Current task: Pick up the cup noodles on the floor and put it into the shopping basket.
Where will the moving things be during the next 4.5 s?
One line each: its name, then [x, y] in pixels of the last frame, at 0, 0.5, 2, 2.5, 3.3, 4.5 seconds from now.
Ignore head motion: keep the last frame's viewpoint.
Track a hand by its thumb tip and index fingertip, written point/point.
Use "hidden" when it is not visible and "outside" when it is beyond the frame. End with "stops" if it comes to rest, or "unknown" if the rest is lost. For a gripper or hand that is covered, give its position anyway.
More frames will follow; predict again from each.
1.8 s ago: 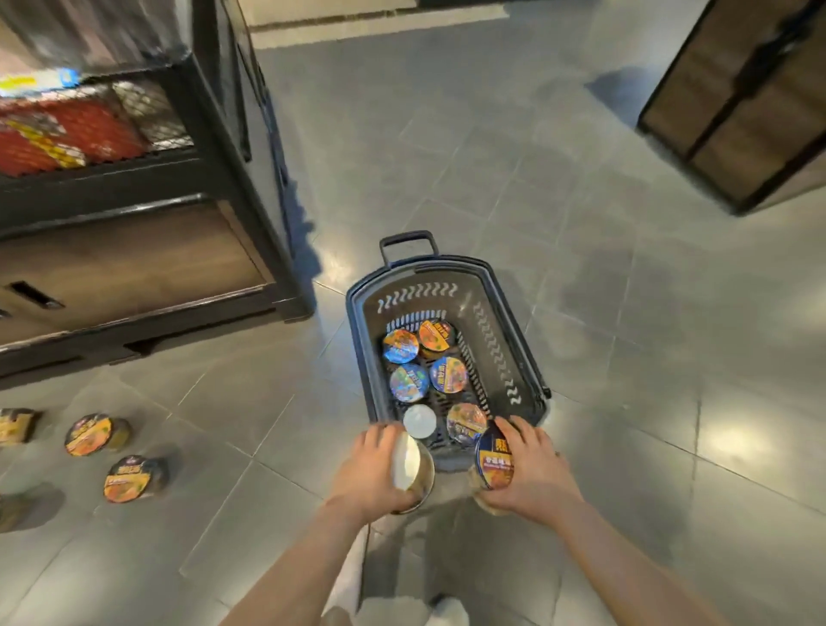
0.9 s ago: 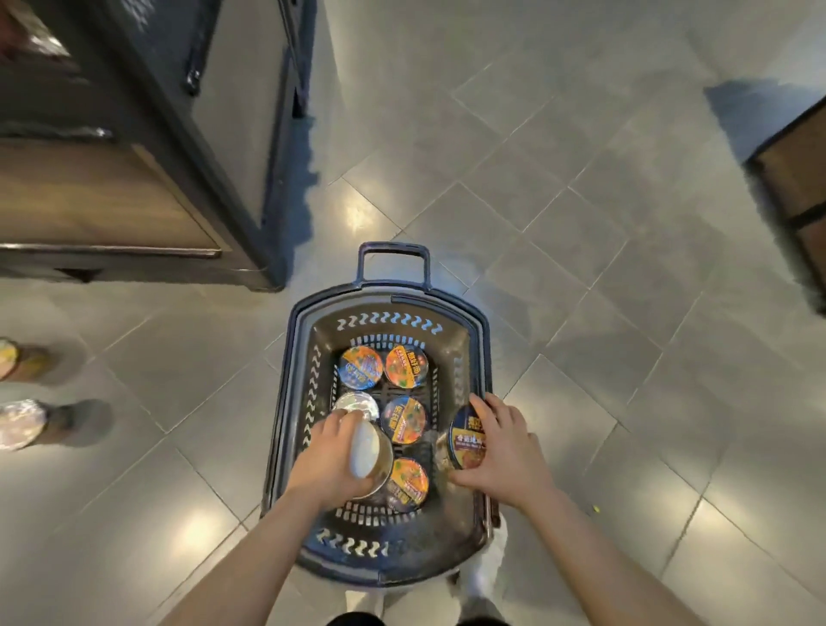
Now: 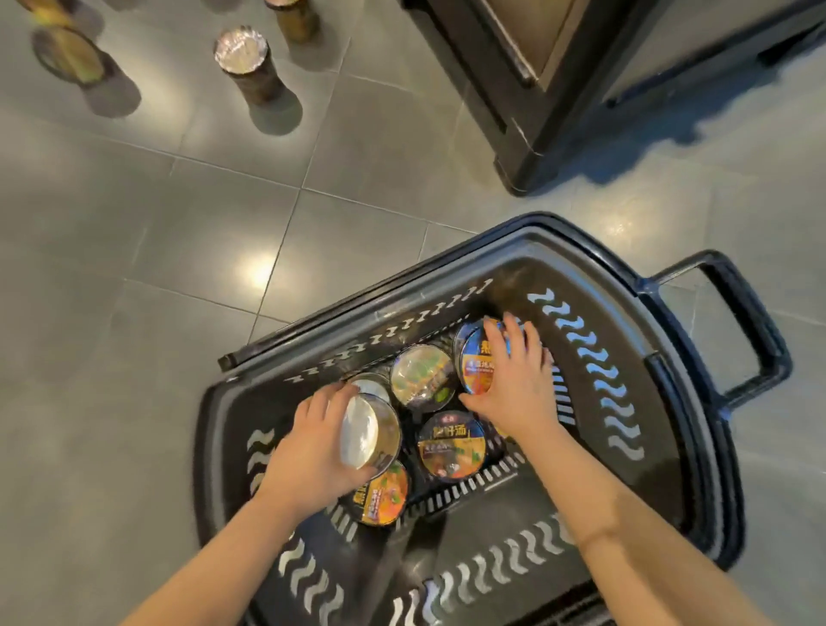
yellow noodle cup with white base: [370, 434] [394, 431] [520, 396] [581, 453] hidden hidden
noodle cup with blue-orange lid: [480, 356] [487, 339] [487, 339] [487, 339] [487, 339] hidden
left hand: [381, 467]/[357, 382] [405, 467]/[387, 380] [393, 331]/[391, 267] [417, 365]/[418, 253] unknown
right hand: [458, 395]/[491, 317] [457, 408]/[471, 333] [500, 423]/[567, 370] [563, 457]/[608, 358] unknown

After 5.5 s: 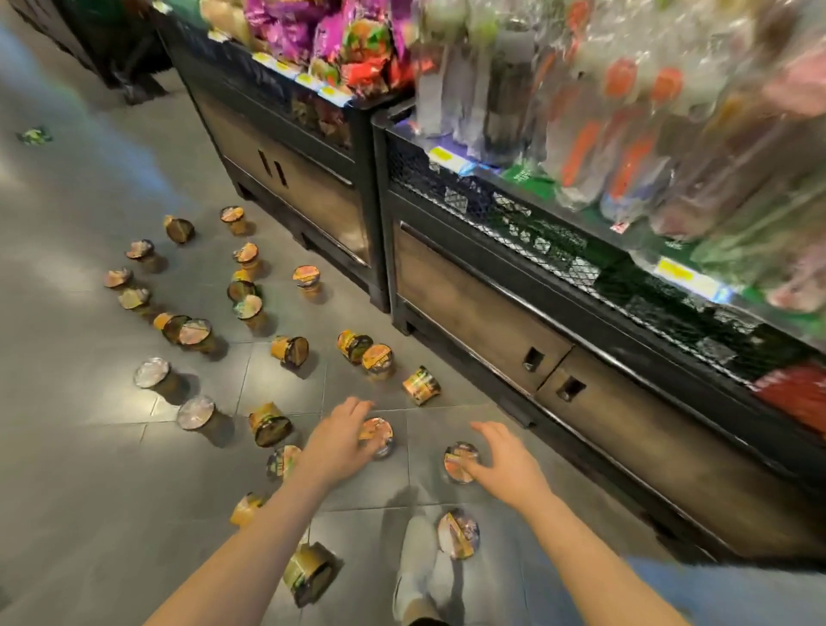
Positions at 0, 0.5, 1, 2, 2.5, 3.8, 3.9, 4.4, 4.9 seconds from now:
noodle cup with blue-orange lid: [376, 436] [376, 436] [376, 436] [377, 428] [366, 362] outside outside hidden outside
noodle cup with dark blue-orange lid: [461, 462] [461, 462] [458, 464] [432, 443] [435, 394] outside outside hidden outside
left hand: [383, 432]/[374, 403] [409, 410]/[403, 402] [425, 430]/[423, 422] [385, 441]/[381, 405] [362, 385]/[375, 327] unknown
right hand: [460, 457]/[470, 423] [451, 438]/[463, 429] [444, 463]/[458, 433] [411, 442]/[425, 407] [402, 396]/[431, 347] unknown

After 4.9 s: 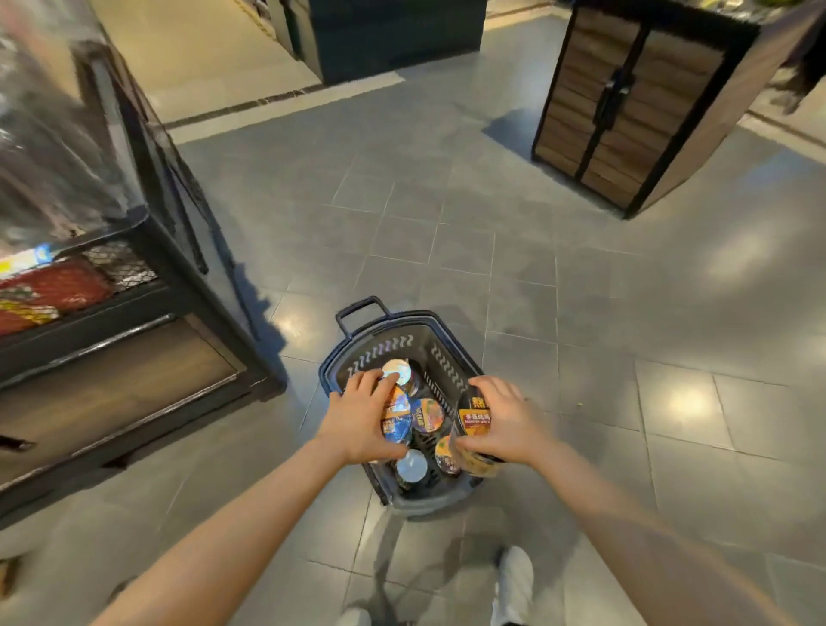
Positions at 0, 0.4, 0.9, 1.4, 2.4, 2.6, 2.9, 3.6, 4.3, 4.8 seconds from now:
noodle cup with blue-orange lid: [395, 416] [436, 405] [395, 401] [378, 455] [432, 411] [436, 407] [433, 399] [431, 396] [431, 396] hidden
noodle cup with dark blue-orange lid: [475, 423] [494, 397] [456, 380] [410, 402] [391, 430] stops
left hand: [406, 448]/[395, 371] [456, 426]/[420, 372] [419, 410]/[374, 377] [400, 441]/[348, 458] [453, 402]/[402, 416] [452, 393]/[411, 417] [477, 446]/[464, 479] [478, 446]/[462, 475] [503, 496]/[470, 562] outside
right hand: [455, 441]/[470, 379] [493, 399]/[484, 349] [446, 378]/[429, 338] [411, 405]/[376, 385] [425, 410]/[417, 414] [429, 397]/[421, 403] [423, 384]/[416, 387] [419, 385]/[407, 388] [439, 418]/[408, 438] outside

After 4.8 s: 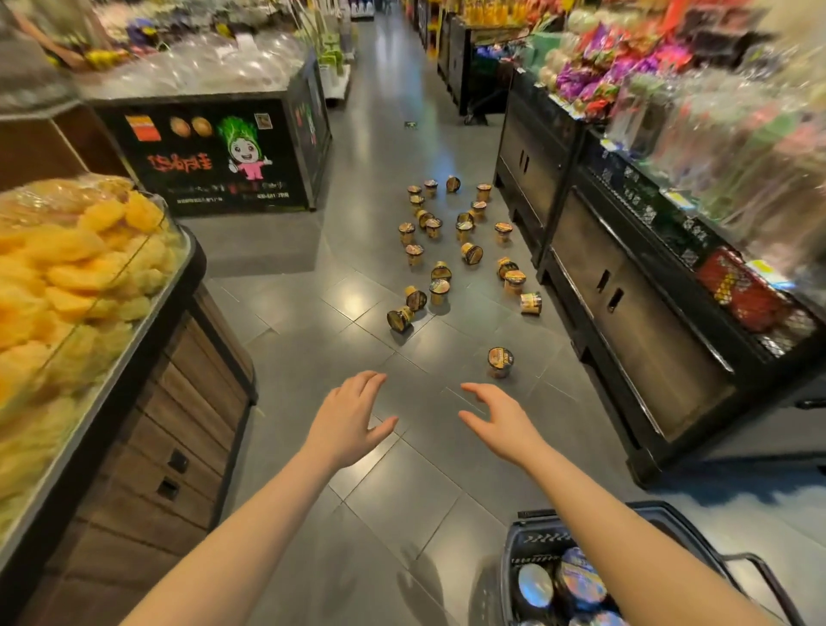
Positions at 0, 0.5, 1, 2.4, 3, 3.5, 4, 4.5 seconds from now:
yellow noodle cup with green-orange lid: [400, 319] [400, 319] [400, 319] [400, 319] [400, 319] [401, 302] [390, 206] [392, 176]
yellow noodle cup with dark lid: [414, 299] [414, 299] [414, 299] [414, 299] [414, 299] [415, 288] [416, 206] [422, 182]
left hand: [397, 417]/[382, 380] [401, 313]/[389, 296] [410, 240]/[401, 233] [405, 246]/[396, 254] [416, 316]/[400, 314] [410, 305]/[394, 300] [399, 208]/[381, 201] [400, 181]/[385, 168]
right hand: [462, 412]/[461, 384] [439, 304]/[439, 285] [446, 238]/[447, 223] [422, 231]/[416, 227] [416, 295]/[406, 285] [418, 286]/[408, 277] [418, 202]/[412, 193] [420, 176]/[424, 164]

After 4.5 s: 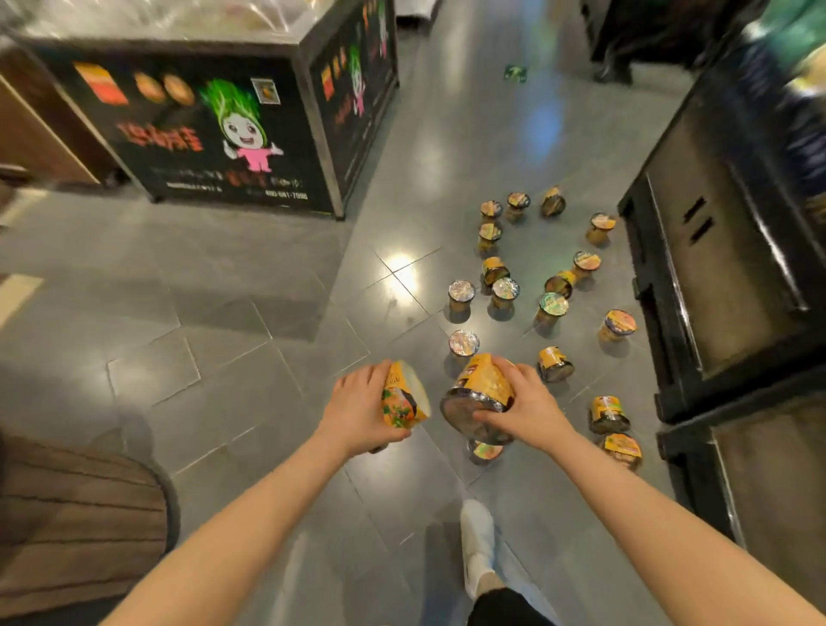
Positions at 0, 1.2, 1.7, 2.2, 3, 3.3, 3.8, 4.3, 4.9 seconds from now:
yellow noodle cup with green-orange lid: [401, 398] outside outside hidden hidden hidden hidden hidden hidden
yellow noodle cup with dark lid: [478, 399] outside outside hidden hidden hidden hidden outside outside
left hand: [413, 432]/[392, 361] outside unknown
right hand: [471, 416]/[491, 357] outside unknown

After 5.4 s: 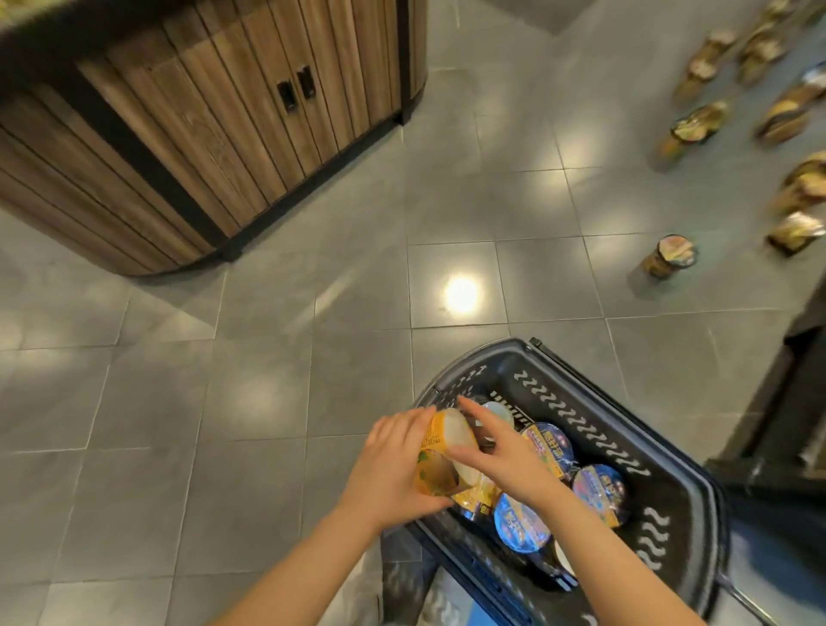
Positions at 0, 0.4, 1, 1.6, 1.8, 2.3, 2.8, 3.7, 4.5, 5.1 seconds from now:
yellow noodle cup with green-orange lid: [445, 452] [479, 460] [447, 445] [448, 447] [447, 441] [449, 439] [449, 445] [449, 445] [449, 445] hidden
left hand: [460, 499]/[436, 404] [450, 491]/[424, 411] [405, 478]/[397, 434] [405, 478]/[398, 431] [406, 479]/[398, 432] [403, 472]/[397, 427] [403, 475]/[396, 428] [405, 400]/[394, 347] [248, 55]/[276, 41] outside
right hand: [445, 450]/[456, 395] [481, 478]/[509, 425] [456, 423]/[460, 410] [478, 437]/[469, 420] [449, 452]/[456, 428] [452, 469]/[453, 458] [458, 479]/[440, 449] [493, 395]/[487, 353] [367, 93]/[397, 66] outside

